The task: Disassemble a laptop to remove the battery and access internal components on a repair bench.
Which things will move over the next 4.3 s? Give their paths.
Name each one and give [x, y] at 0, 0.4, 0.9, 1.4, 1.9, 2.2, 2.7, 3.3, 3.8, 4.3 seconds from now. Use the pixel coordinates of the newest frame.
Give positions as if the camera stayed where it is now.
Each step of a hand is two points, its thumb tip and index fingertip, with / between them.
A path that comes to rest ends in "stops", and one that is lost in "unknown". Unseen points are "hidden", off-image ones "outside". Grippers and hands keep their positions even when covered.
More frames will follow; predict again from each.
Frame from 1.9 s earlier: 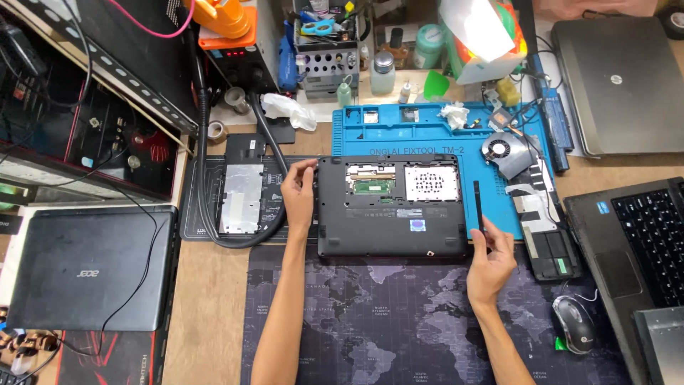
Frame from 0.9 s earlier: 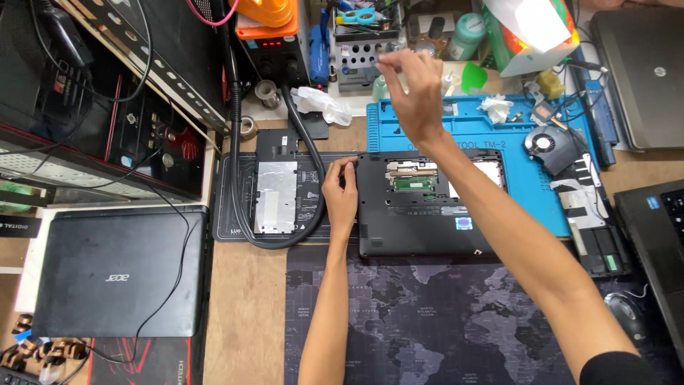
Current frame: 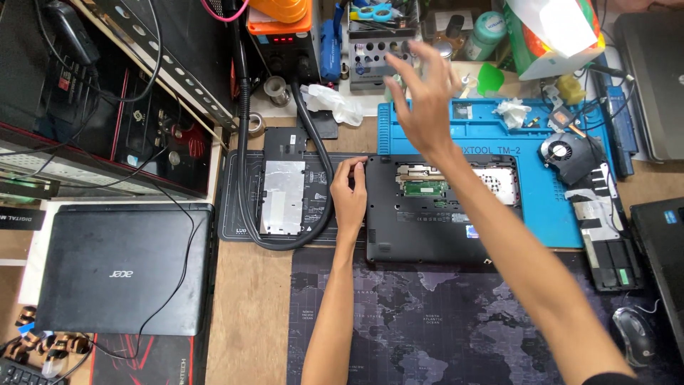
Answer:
left hand: [358, 166]/[367, 160] [365, 167]/[371, 160] [360, 182]/[365, 168] [352, 217]/[349, 214] [353, 213]/[347, 222] [364, 171]/[359, 182] [369, 140]/[376, 129] [387, 192]/[383, 170] stops
right hand: [386, 79]/[388, 57] [473, 200]/[479, 184] [492, 210]/[497, 194] [496, 210]/[493, 201] [520, 206]/[527, 192] [521, 205]/[526, 194] [523, 206]/[525, 194] [508, 189]/[518, 189] [516, 184]/[521, 192] [515, 185]/[521, 187]

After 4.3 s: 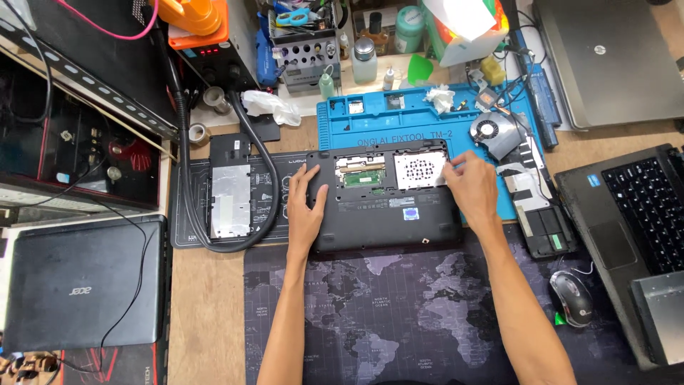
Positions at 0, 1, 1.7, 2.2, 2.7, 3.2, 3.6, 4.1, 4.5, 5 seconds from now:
left hand: [324, 187]/[320, 168] [324, 186]/[320, 167] [437, 156]/[434, 138] [436, 151]/[435, 142] [435, 149]/[435, 144] [433, 148]/[437, 141] [442, 156]/[439, 134] [316, 196]/[308, 178] [319, 206]/[312, 187] [284, 202]/[288, 191]
right hand: [448, 167]/[455, 168] [457, 160]/[459, 154] [447, 166]/[449, 165] [449, 166]/[452, 167] [450, 165]/[451, 166] [449, 165]/[453, 164] [445, 166]/[452, 165] [445, 174]/[453, 163] [460, 165]/[461, 147] [432, 189]/[444, 164]

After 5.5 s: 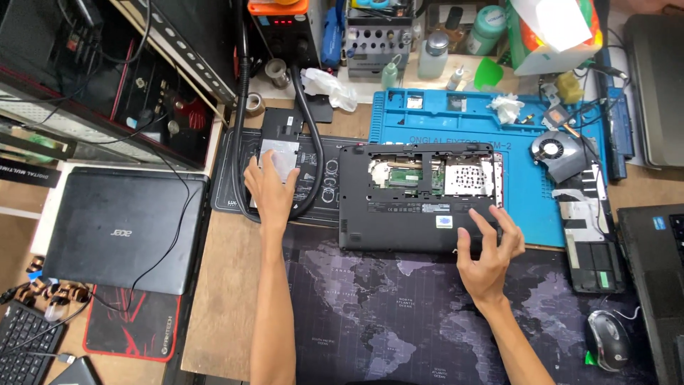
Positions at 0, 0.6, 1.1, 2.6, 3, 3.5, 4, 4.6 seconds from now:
black foil-lined access cover: [277, 156] [291, 145] [446, 255] [434, 178] stops
left hand: [296, 170]/[272, 154] [306, 171]/[282, 158] [435, 259]/[446, 249] [445, 260]/[419, 209] stops
right hand: [459, 228]/[471, 213] [465, 229]/[470, 218] [439, 251]/[450, 239] [429, 189]/[445, 153] [430, 184]/[447, 150] [427, 187]/[441, 152] [426, 190]/[443, 154] [430, 194]/[437, 158]

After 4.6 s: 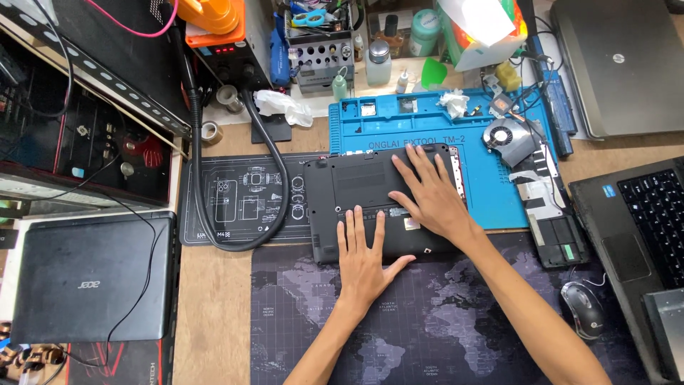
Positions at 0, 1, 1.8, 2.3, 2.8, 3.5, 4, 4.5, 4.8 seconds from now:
black laptop bottom case: [385, 204] [382, 201] [388, 224] [379, 225] [374, 242] [382, 249] [389, 235] [393, 226] [392, 214]
black foil-lined access cover: [389, 179] [388, 180] [397, 200] [387, 203] [379, 223] [390, 227] [398, 213] [401, 206] [400, 192]
left hand: [415, 258]/[382, 212] [339, 208]/[320, 189] [346, 242]/[334, 213] [341, 238]/[328, 219] [335, 255]/[320, 227] [342, 250]/[314, 214] [348, 238]/[319, 204] [346, 229]/[316, 197] [347, 216]/[314, 184]
right hand: [390, 194]/[391, 158] [460, 176]/[458, 166] [472, 201]/[471, 192] [435, 223]/[458, 184] [428, 243]/[453, 209] [439, 250]/[461, 226] [438, 231]/[464, 214] [442, 223]/[471, 203] [442, 209]/[472, 189]

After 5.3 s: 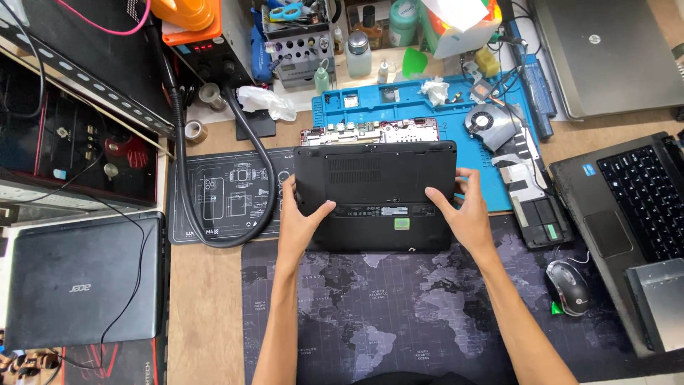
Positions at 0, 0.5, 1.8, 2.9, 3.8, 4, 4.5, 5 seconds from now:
black laptop bottom case: [376, 199] [363, 223] stops
black foil-lined access cover: [384, 179] [371, 201] stops
left hand: [331, 205]/[300, 175] [319, 224]/[281, 190] [425, 280]/[396, 220] [426, 277]/[397, 219] [427, 279]/[399, 225] [426, 278]/[399, 227] [425, 275]/[401, 225] [413, 271]/[400, 230]
right hand: [427, 190]/[451, 173] [416, 220]/[447, 190] [400, 213]/[402, 181] [430, 186]/[434, 170] [436, 185]/[436, 178] [436, 181]/[440, 178] stops

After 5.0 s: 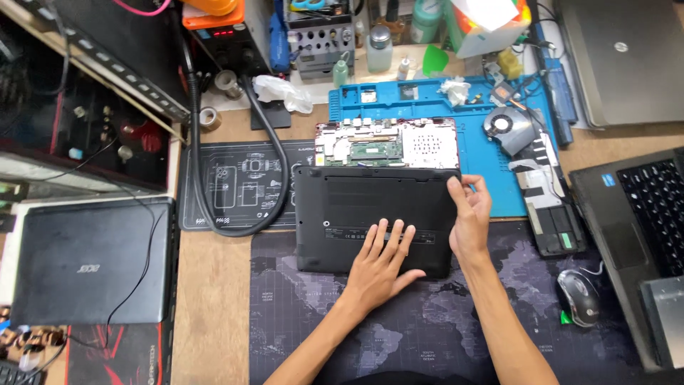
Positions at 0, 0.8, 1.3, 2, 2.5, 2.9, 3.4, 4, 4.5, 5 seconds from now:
black laptop bottom case: [376, 222] [378, 223] [390, 227] [388, 228] [392, 228] [382, 225] [383, 226] [380, 222] [386, 219] [386, 217]
black foil-lined access cover: [385, 199] [387, 203] [399, 212] [400, 212] [403, 214] [393, 209] [393, 210] [388, 205] [395, 203] [395, 200]
left hand: [425, 272]/[414, 229] [327, 224]/[319, 210] [342, 231]/[331, 223] [344, 226]/[332, 216] [349, 202]/[337, 186] [337, 203]/[323, 187] [340, 202]/[326, 182] [336, 194]/[319, 179] [338, 192]/[323, 178] [338, 189]/[324, 175]
right hand: [455, 181]/[459, 180] [463, 184]/[467, 185] [397, 185]/[426, 146] [346, 191]/[353, 171] [349, 194]/[352, 178] [382, 198]/[385, 172] [387, 195]/[393, 176] [421, 195]/[425, 164] [452, 182]/[453, 167] [458, 177]/[454, 165]

